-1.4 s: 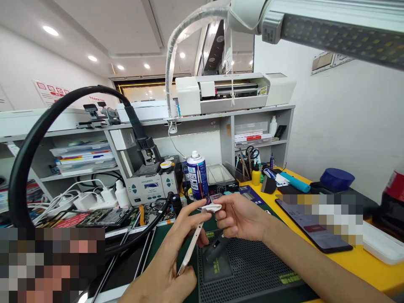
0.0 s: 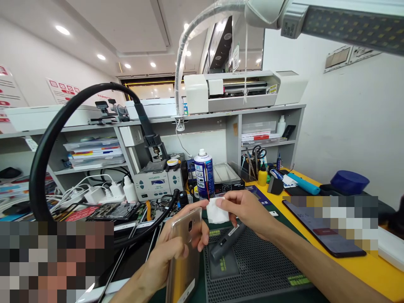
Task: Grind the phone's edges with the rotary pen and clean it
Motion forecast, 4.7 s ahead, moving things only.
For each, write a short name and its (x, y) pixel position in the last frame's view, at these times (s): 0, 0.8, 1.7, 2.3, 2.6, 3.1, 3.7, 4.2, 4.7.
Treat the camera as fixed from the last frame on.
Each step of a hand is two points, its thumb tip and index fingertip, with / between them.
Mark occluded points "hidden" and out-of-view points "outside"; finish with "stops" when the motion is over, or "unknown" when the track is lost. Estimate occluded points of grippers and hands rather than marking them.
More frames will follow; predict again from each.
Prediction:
white and gold smartphone: (184, 257) (183, 261) (183, 258) (186, 254) (188, 256) (192, 245) stops
small white cleaning wipe: (217, 211) (216, 222) (217, 213) (213, 213) (214, 213) (217, 218) (209, 238) (210, 237) (212, 262)
left hand: (186, 256)/(209, 205) (186, 264)/(212, 210) (186, 264)/(210, 207) (187, 273)/(213, 210) (187, 278)/(216, 213) (201, 259)/(206, 207) (203, 256)/(205, 203) (203, 255)/(209, 205) (202, 257)/(207, 205)
right hand: (213, 200)/(223, 215) (218, 218)/(217, 219) (216, 211)/(218, 218) (213, 216)/(212, 215) (211, 218)/(206, 205) (217, 215)/(209, 214) (222, 235)/(203, 235) (227, 230)/(205, 232) (227, 253)/(208, 260)

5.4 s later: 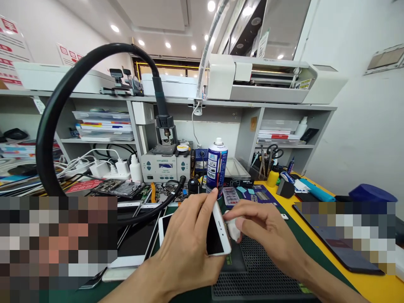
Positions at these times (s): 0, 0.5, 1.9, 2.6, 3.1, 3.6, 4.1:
white and gold smartphone: (197, 233) (195, 233) (198, 215) (204, 218) (206, 220) (206, 221) (220, 245)
small white cleaning wipe: (234, 229) (233, 241) (258, 193) (272, 186) (242, 197) stops
dark grey rotary pen: (243, 238) (243, 238) (243, 238) (243, 238) (243, 238) (244, 238) (294, 175)
left hand: (218, 234)/(220, 191) (217, 235)/(223, 195) (215, 211)/(210, 184) (220, 217)/(215, 188) (223, 218)/(218, 189) (221, 221)/(216, 190) (238, 262)/(232, 215)
right hand: (233, 219)/(223, 226) (226, 223)/(234, 246) (249, 188)/(249, 189) (265, 181)/(264, 179) (247, 188)/(246, 186) (254, 241)/(242, 232) (267, 173)/(274, 177)

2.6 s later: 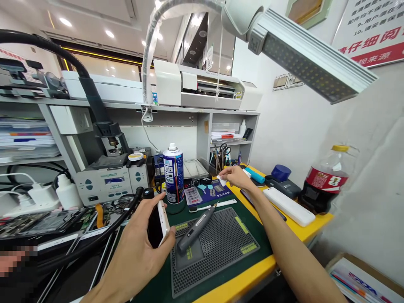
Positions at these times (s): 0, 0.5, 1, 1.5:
white and gold smartphone: (157, 226) (159, 228) (159, 228) (176, 246)
small white cleaning wipe: (222, 179) (198, 195) stops
dark grey rotary pen: (197, 229) (197, 229) (195, 231) (217, 171)
left hand: (172, 221)/(168, 194) (175, 220)/(171, 194) (174, 224)/(170, 195) (192, 254)/(187, 214)
right hand: (218, 176)/(218, 174) (203, 186)/(204, 183) (209, 230)/(200, 226) (209, 171)/(215, 173)

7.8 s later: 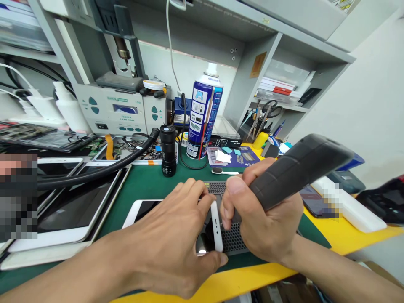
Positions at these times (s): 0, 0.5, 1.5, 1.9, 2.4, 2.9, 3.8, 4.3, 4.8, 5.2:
dark grey rotary pen: (287, 175) (291, 179) (291, 179) (292, 179) (297, 182) (296, 183) (296, 185) (301, 185) (312, 198) (299, 185)
right hand: (226, 181)/(248, 204) (225, 185)/(241, 200) stops

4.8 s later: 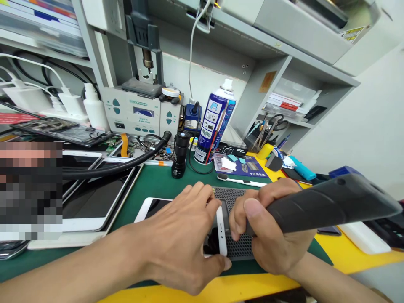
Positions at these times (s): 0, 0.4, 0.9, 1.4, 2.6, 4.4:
dark grey rotary pen: (318, 208) (307, 195) (302, 191) (300, 190) (278, 192) (278, 193)
right hand: (242, 197)/(257, 206) (247, 190)/(263, 205) (246, 186)/(261, 198) (244, 183)/(258, 193) (237, 189)/(255, 194) (234, 192)/(252, 197)

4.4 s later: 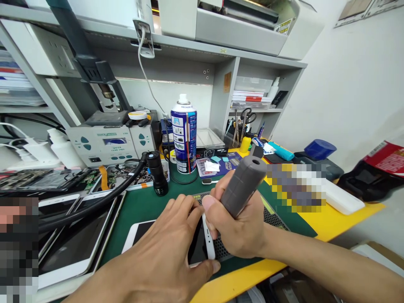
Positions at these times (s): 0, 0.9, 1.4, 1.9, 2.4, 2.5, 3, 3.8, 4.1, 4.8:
dark grey rotary pen: (239, 190) (243, 189) (243, 192) (243, 193) (246, 191) (246, 193) (247, 193) (250, 195) stops
right hand: (203, 200)/(218, 199) (204, 200)/(220, 204) (205, 200)/(222, 204) (205, 202)/(223, 204) (206, 202)/(223, 204) (205, 202)/(221, 205) (206, 202)/(222, 204) (208, 203)/(223, 210) (208, 204)/(224, 210) (207, 213)/(224, 216)

